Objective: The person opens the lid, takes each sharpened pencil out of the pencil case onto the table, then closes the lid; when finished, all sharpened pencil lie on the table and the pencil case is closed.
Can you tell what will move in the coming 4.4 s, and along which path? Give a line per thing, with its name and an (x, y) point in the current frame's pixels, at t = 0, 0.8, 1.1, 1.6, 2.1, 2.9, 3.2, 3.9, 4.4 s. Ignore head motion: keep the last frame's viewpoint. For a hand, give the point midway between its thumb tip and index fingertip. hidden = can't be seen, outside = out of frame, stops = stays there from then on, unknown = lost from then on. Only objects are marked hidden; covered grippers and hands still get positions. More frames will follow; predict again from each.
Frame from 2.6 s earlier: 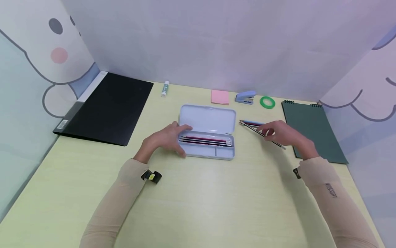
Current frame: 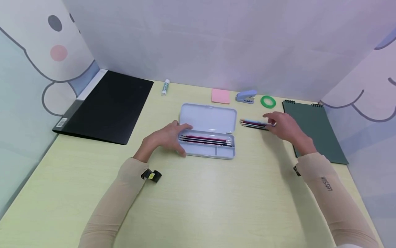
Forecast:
black striped pencil: (207, 143) (207, 143) (207, 143) (206, 140) (207, 139) (206, 140) (207, 138) (217, 135) (230, 136)
right hand: (267, 122) (214, 137) (209, 140) (208, 138) (207, 138) (203, 139) (203, 138) (215, 135) (228, 137)

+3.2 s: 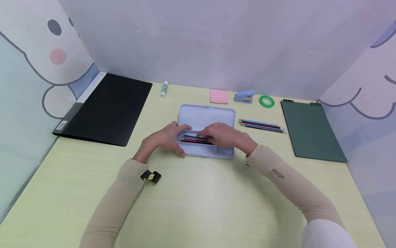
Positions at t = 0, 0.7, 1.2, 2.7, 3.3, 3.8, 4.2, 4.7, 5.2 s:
black striped pencil: (206, 138) (216, 135) (228, 136) (262, 133) (260, 132) (261, 132) stops
right hand: (202, 138) (213, 135) (226, 136) (265, 133) (266, 131) (267, 130) (269, 129) (270, 129) (258, 127)

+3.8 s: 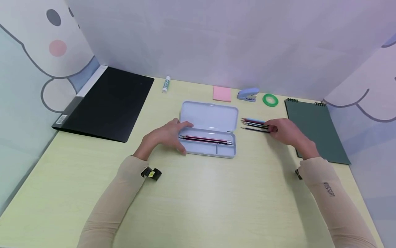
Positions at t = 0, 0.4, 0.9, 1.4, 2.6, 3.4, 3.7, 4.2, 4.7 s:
right hand: (271, 130) (272, 129) (273, 128) (261, 126) (209, 137) stops

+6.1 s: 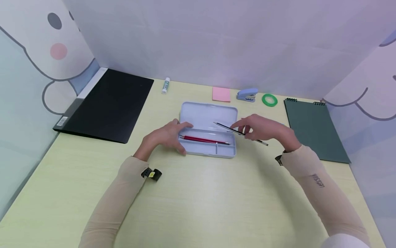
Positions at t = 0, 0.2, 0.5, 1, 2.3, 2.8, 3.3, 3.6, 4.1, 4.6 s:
black striped pencil: (241, 134) (249, 133) (261, 133) (269, 135) (263, 133) (265, 131) stops
right hand: (241, 133) (249, 132) (260, 133) (268, 134) (270, 132) (272, 130) (273, 129) (274, 129) (255, 122) (218, 133)

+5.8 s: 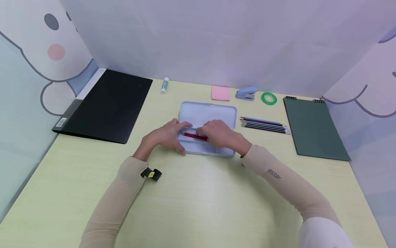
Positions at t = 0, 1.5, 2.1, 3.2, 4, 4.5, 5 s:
red pencil: (204, 138) (207, 139) (210, 138) (231, 134) (266, 133) stops
right hand: (201, 136) (200, 142) (203, 141) (228, 134) (263, 133) (266, 136) (265, 136)

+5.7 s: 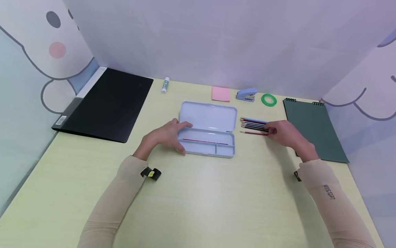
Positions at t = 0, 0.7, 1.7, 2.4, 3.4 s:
right hand: (270, 133) (269, 132) (216, 138) (203, 144) (206, 142)

